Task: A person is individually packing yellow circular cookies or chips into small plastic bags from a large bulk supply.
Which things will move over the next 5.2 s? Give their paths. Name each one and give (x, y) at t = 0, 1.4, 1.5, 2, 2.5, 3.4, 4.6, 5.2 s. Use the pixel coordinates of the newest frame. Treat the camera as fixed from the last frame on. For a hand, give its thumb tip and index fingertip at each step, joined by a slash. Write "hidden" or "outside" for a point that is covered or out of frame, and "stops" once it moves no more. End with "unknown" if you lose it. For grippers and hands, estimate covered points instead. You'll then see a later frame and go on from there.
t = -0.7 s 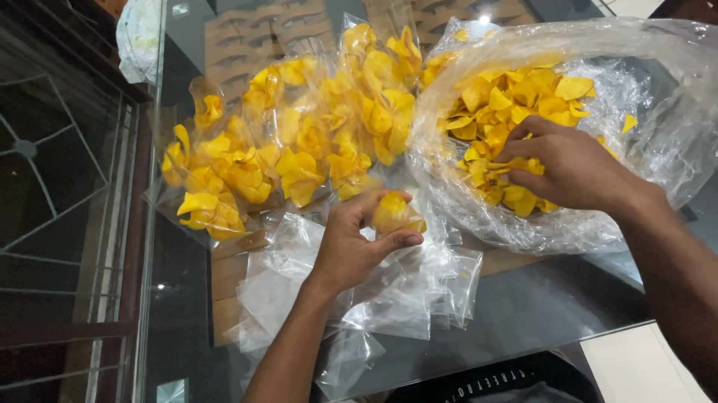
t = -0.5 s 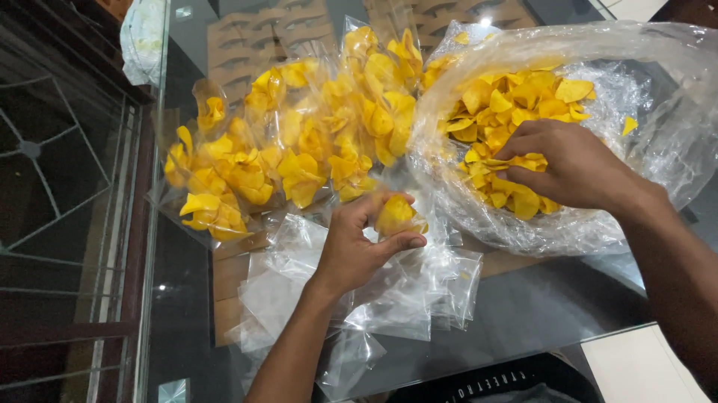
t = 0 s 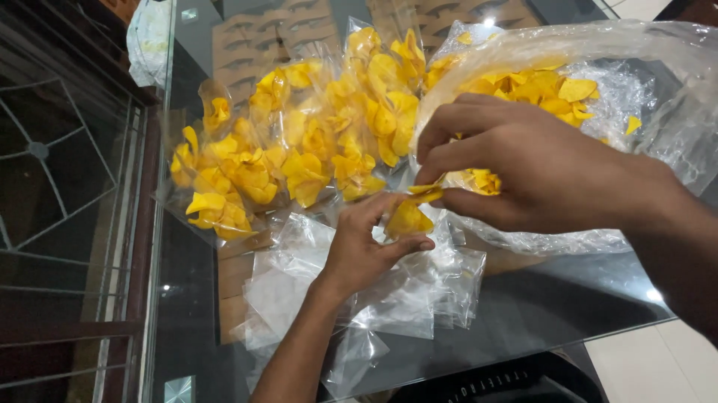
small clear plastic bag of chips: (407, 221) (411, 222) (413, 223) (417, 230) (418, 229) (421, 229) (397, 202) (399, 113)
small stack of yellow chips: hidden (496, 156) (482, 160) (425, 213) (417, 213) (412, 226) hidden hidden
left hand: (434, 243)/(422, 202) (437, 239)/(424, 220) (437, 241)/(425, 215) (437, 251)/(427, 219) (438, 247)/(424, 217) (441, 251)/(429, 221) (429, 239)/(397, 166) (410, 215)/(367, 155)
right hand: (436, 200)/(420, 189) (498, 173)/(482, 148) (480, 182)/(463, 154) (436, 220)/(415, 203) (432, 207)/(403, 201) (413, 226)/(408, 218) (421, 160)/(422, 165) unknown

